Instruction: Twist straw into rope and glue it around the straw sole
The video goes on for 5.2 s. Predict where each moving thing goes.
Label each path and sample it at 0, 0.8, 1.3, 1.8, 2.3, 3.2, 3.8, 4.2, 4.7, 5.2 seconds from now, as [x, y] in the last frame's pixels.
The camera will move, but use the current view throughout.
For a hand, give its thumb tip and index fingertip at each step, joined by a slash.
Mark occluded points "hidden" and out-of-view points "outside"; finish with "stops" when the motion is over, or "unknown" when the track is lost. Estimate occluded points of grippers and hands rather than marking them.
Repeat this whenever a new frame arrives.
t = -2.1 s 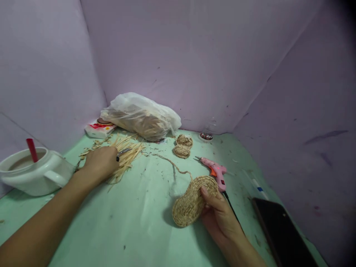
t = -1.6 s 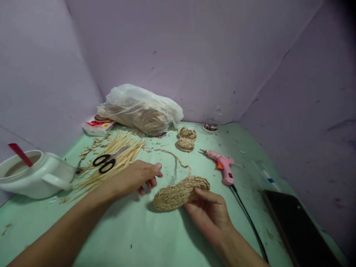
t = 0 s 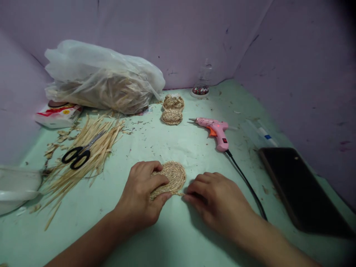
woven straw sole: [164, 180] [158, 183] [167, 200] [159, 184] [149, 174] stops
pink glue gun: [216, 129] [223, 133] [229, 137] [218, 135] [240, 169] [236, 175] [238, 177] [242, 176] [244, 174] [237, 165]
twisted straw rope: [182, 194] [224, 204] [223, 215] [220, 194] [209, 172] [205, 180] [206, 177] [207, 177] [208, 178] [210, 181]
left hand: [167, 191]/[168, 183] [155, 201]/[154, 166] [164, 203]/[156, 190] [158, 199]/[165, 182] [149, 181]/[157, 170] [148, 182]/[154, 172] stops

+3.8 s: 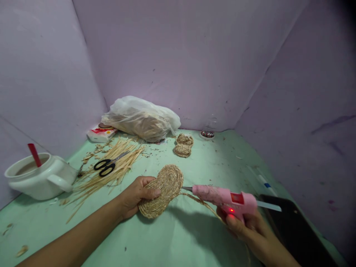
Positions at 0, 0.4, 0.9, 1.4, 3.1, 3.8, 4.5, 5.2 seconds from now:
woven straw sole: [162, 191] [162, 192] [161, 192] [162, 192] [165, 197] [165, 199] [162, 198] [162, 195]
pink glue gun: [229, 202] [230, 200] [231, 198] [229, 194] [231, 194] [230, 194] [220, 174] [218, 172]
twisted straw rope: [207, 206] [208, 206] [209, 207] [211, 210] [214, 220] [213, 224] [221, 225] [180, 210]
left hand: [162, 195]/[167, 190] [162, 195]/[167, 191] [162, 196]/[166, 192] [163, 196]/[167, 191] [164, 201]/[163, 198] [163, 204]/[163, 201] [165, 199]/[162, 194] [168, 213]/[170, 187]
right hand: [225, 213]/[220, 217] [225, 211]/[216, 213] [226, 210]/[215, 216] [226, 206]/[218, 215] [227, 206]/[223, 219] [227, 205]/[220, 215] [214, 175]/[218, 187] [186, 203]/[187, 206]

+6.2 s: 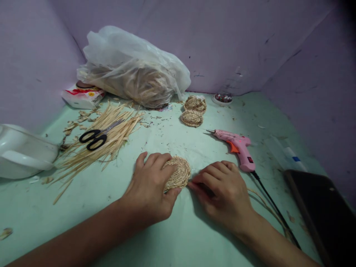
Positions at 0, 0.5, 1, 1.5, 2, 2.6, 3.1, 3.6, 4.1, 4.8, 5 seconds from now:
twisted straw rope: [190, 183] [188, 186] [192, 183] [195, 193] [192, 184] [193, 182] [194, 180] [195, 180] [193, 180] [193, 175] [193, 174]
left hand: [177, 187]/[178, 171] [178, 188]/[178, 174] [181, 190]/[177, 173] [177, 175]/[179, 174] [179, 169]/[180, 176] [177, 188]/[178, 172] [176, 186]/[180, 173] [171, 188]/[179, 175] [183, 191]/[183, 159] [183, 190]/[183, 164] [183, 190]/[183, 165]
right hand: [193, 182]/[194, 186] [191, 183]/[192, 187] [197, 179]/[196, 182] [200, 191]/[199, 194] [196, 183]/[196, 185] [194, 182]/[194, 185] [196, 178]/[194, 179] [199, 178]/[198, 181] [193, 181]/[194, 180] [197, 174]/[194, 174] [196, 174]/[193, 173]

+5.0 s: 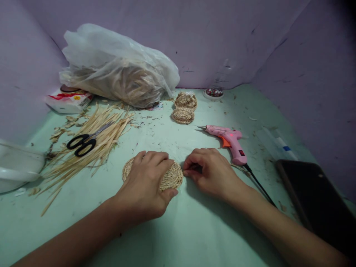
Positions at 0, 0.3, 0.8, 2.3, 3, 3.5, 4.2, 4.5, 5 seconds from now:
woven straw sole: [155, 174] [155, 174] [155, 174] [146, 178] [152, 182] [164, 185] [164, 183] [162, 182] [161, 180]
twisted straw rope: [184, 172] [187, 167] [184, 163] [194, 137] stops
left hand: [175, 190]/[175, 164] [175, 189]/[175, 164] [176, 189]/[175, 164] [118, 166]/[129, 162] [135, 166]/[145, 162] [153, 194]/[156, 200] [155, 192]/[155, 198] [153, 191]/[154, 199] [156, 171]/[161, 170]
right hand: [188, 172]/[185, 171] [193, 164]/[186, 167] [191, 163]/[184, 160] [153, 192]/[151, 160] [166, 190]/[158, 164] [166, 194]/[159, 190] [165, 192]/[161, 194] [164, 195]/[161, 192] [165, 171]/[165, 168]

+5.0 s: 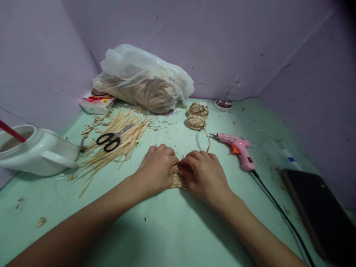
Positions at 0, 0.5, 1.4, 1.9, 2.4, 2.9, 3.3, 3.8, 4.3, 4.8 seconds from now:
woven straw sole: [179, 177] [180, 178] [187, 199] [183, 196] [198, 155] [175, 161] [179, 167] [185, 173] [185, 173] [190, 179]
twisted straw rope: [209, 141] [209, 141] [176, 147] [186, 145] [246, 179] [211, 177] [204, 175] [203, 171] [204, 170] [208, 160]
left hand: [175, 168]/[178, 169] [174, 165]/[177, 165] [193, 195]/[189, 182] [193, 195]/[192, 180] [183, 167]/[179, 156] [178, 168]/[175, 158] [184, 176]/[181, 162] [189, 180]/[188, 167] [191, 183]/[187, 167] [193, 186]/[192, 172]
right hand: [182, 169]/[181, 167] [194, 165]/[189, 163] [208, 167]/[205, 168] [215, 162]/[206, 168] [211, 175]/[213, 172] [208, 189]/[207, 180] [207, 183]/[204, 175] [206, 180]/[202, 172] [208, 178]/[205, 174] [204, 182]/[206, 181]

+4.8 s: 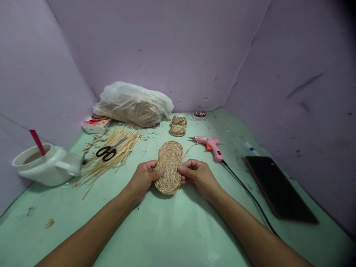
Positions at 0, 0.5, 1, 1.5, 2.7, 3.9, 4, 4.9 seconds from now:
woven straw sole: [169, 168] [170, 168] [169, 169] [163, 173] stops
twisted straw rope: [185, 156] [186, 156] [185, 160] [181, 171] [172, 193] [171, 190] stops
left hand: [170, 171]/[172, 165] [171, 172]/[173, 164] [170, 171]/[171, 167] [153, 165]/[147, 171] [157, 192]/[155, 198] [162, 192]/[153, 195] [162, 193]/[155, 196] [159, 193]/[158, 191]
right hand: [178, 168]/[183, 170] [177, 168]/[182, 168] [179, 166]/[181, 170] [181, 171]/[183, 171] [178, 192]/[173, 195] [174, 189]/[177, 192] [175, 190]/[175, 190] [176, 190]/[169, 180]

